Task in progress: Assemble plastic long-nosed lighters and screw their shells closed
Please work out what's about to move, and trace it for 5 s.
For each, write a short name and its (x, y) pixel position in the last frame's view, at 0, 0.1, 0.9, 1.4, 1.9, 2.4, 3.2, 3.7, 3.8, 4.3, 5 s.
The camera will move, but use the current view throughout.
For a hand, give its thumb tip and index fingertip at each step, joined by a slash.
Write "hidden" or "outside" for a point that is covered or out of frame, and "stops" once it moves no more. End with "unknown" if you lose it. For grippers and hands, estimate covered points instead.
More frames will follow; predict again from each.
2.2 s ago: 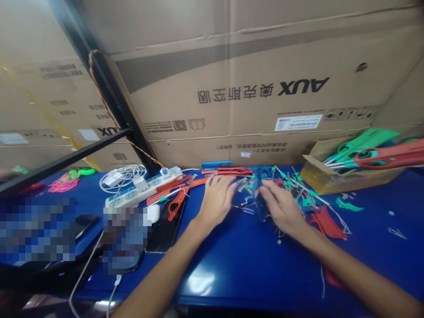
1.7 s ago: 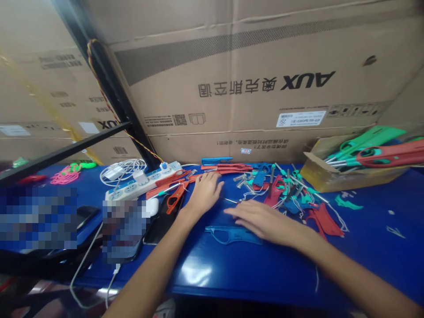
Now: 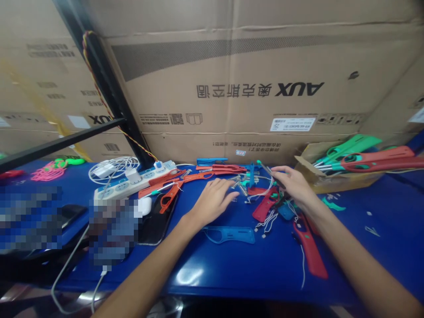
green-tipped metal lighter nozzle with wires: (269, 172) (265, 168) (280, 155) (288, 153) (289, 152) (285, 157) (282, 160) (285, 161) (286, 161) (288, 164) (288, 166)
left hand: (238, 194)/(237, 186) (239, 194)/(240, 185) (259, 213)/(257, 197) (247, 192)/(255, 199) (248, 199)/(252, 199) (249, 204)/(250, 187) (239, 185)/(241, 205) (240, 185)/(243, 199) (239, 184)/(239, 200) (237, 182)/(239, 199) (240, 186)/(243, 195)
right hand: (269, 172)/(269, 171) (267, 169)/(269, 170) (272, 167)/(278, 159) (270, 168)/(274, 164) (271, 168)/(275, 165) (265, 172)/(268, 168) (260, 177)/(262, 172) (261, 177)/(263, 172) (260, 177)/(263, 171) (259, 178)/(263, 172) (258, 182)/(261, 175)

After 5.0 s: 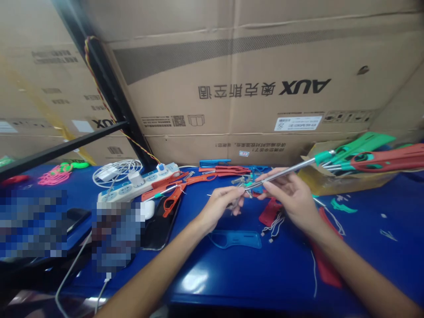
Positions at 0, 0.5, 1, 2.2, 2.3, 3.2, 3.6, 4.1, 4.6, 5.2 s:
green-tipped metal lighter nozzle with wires: (295, 168) (284, 181) (281, 181) (275, 182) (278, 180) (270, 177) (275, 178) (276, 177) (282, 179) (285, 181)
left hand: (245, 189)/(249, 199) (244, 187)/(247, 201) (250, 194)/(254, 205) (253, 199)/(250, 209) (252, 196)/(251, 208) (257, 205)/(262, 210) (257, 203)/(260, 207) (257, 199)/(258, 208) (258, 201)/(258, 205) (254, 199)/(253, 201)
right hand: (264, 185)/(267, 178) (259, 186)/(249, 186) (259, 185)/(253, 188) (255, 185)/(259, 200) (257, 185)/(258, 198) (254, 189)/(258, 198) (256, 186)/(259, 196) stops

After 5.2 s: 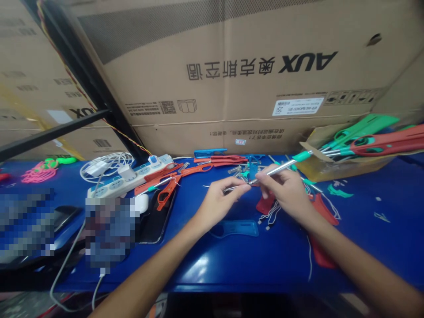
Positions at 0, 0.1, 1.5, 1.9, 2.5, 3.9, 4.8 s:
green-tipped metal lighter nozzle with wires: (284, 167) (282, 165) (285, 171) (285, 166) (282, 166) (217, 162) (220, 181)
left hand: (251, 187)/(249, 189) (251, 188)/(250, 190) (248, 186)/(250, 194) (249, 185)/(253, 199) (249, 187)/(247, 200) (242, 178)/(244, 177) (252, 196)/(240, 212)
right hand: (256, 173)/(259, 184) (254, 175)/(258, 184) (254, 179)/(254, 184) (256, 175)/(261, 188) (252, 177)/(260, 192) (250, 175)/(235, 179) (249, 180)/(251, 184)

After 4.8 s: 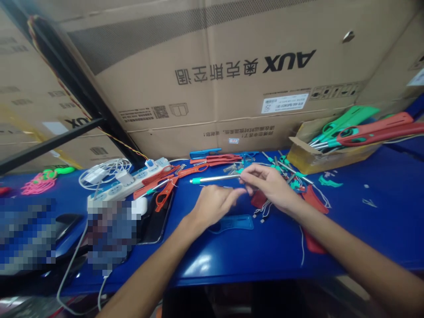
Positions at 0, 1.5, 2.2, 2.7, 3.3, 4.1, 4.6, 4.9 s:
blue lighter shell half: (231, 223) (231, 223) (231, 223) (231, 223) (231, 223) (217, 225) stops
green-tipped metal lighter nozzle with wires: (213, 179) (206, 182) (202, 184) (204, 185) (186, 199) (176, 224) stops
left hand: (244, 192)/(235, 208) (227, 181)/(225, 178) (221, 175)/(214, 189) (230, 183)/(220, 189) (214, 201)/(212, 192) (200, 224)/(202, 223) stops
right hand: (240, 176)/(242, 180) (250, 171)/(245, 170) (242, 183)/(239, 181) (243, 178)/(243, 180) (232, 192)/(233, 194) (222, 219)/(221, 220) (226, 226)/(223, 223) (226, 227)/(223, 228)

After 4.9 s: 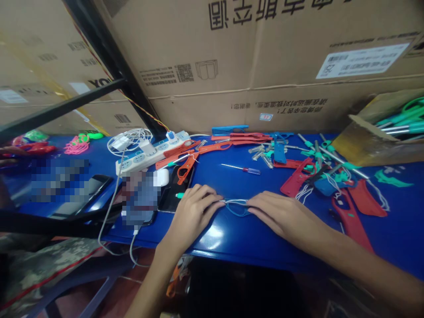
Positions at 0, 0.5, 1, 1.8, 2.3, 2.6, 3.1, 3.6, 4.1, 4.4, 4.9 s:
blue lighter shell half: (239, 208) (241, 207) (252, 215) (250, 223) (254, 224) stops
green-tipped metal lighter nozzle with wires: (200, 199) (201, 200) (208, 212) (202, 218) (203, 219) (204, 219) (206, 221) (207, 221) (208, 218) stops
left hand: (224, 203)/(225, 201) (221, 204)/(229, 200) (229, 216)/(237, 210) (225, 220)/(229, 216) (243, 224)/(246, 219) (247, 221)/(250, 220) (245, 229)/(244, 210) (247, 227)/(246, 219) (241, 217)/(244, 218) (235, 213)/(237, 215) (237, 214)/(241, 210)
right hand: (252, 210)/(246, 210) (256, 209)/(249, 210) (274, 218)/(260, 217) (270, 219)/(259, 217) (270, 221)/(258, 217) (270, 219)/(259, 216) (271, 219)/(260, 215) (274, 221)/(263, 217) (278, 222)/(265, 217) (275, 225)/(261, 222) (276, 223)/(262, 220)

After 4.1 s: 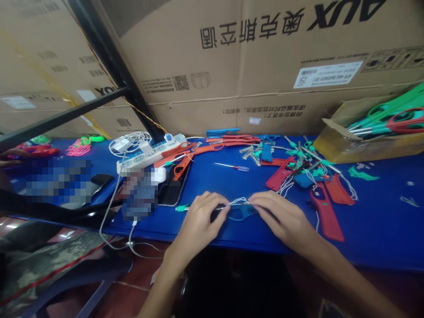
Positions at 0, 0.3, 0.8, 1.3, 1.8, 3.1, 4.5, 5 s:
green-tipped metal lighter nozzle with wires: (199, 208) (197, 207) (197, 206) (197, 206) (196, 207) (196, 220) stops
left hand: (229, 207)/(232, 209) (224, 204)/(226, 206) (226, 204)/(229, 202) (225, 203)/(227, 203) (221, 199)/(222, 201) (216, 215)/(221, 212) stops
right hand: (259, 209)/(248, 205) (257, 212)/(245, 210) (257, 210)/(246, 208) (257, 211)/(245, 209) (255, 212)/(245, 208) (254, 222)/(245, 219) (260, 218)/(245, 216) (256, 216)/(245, 216)

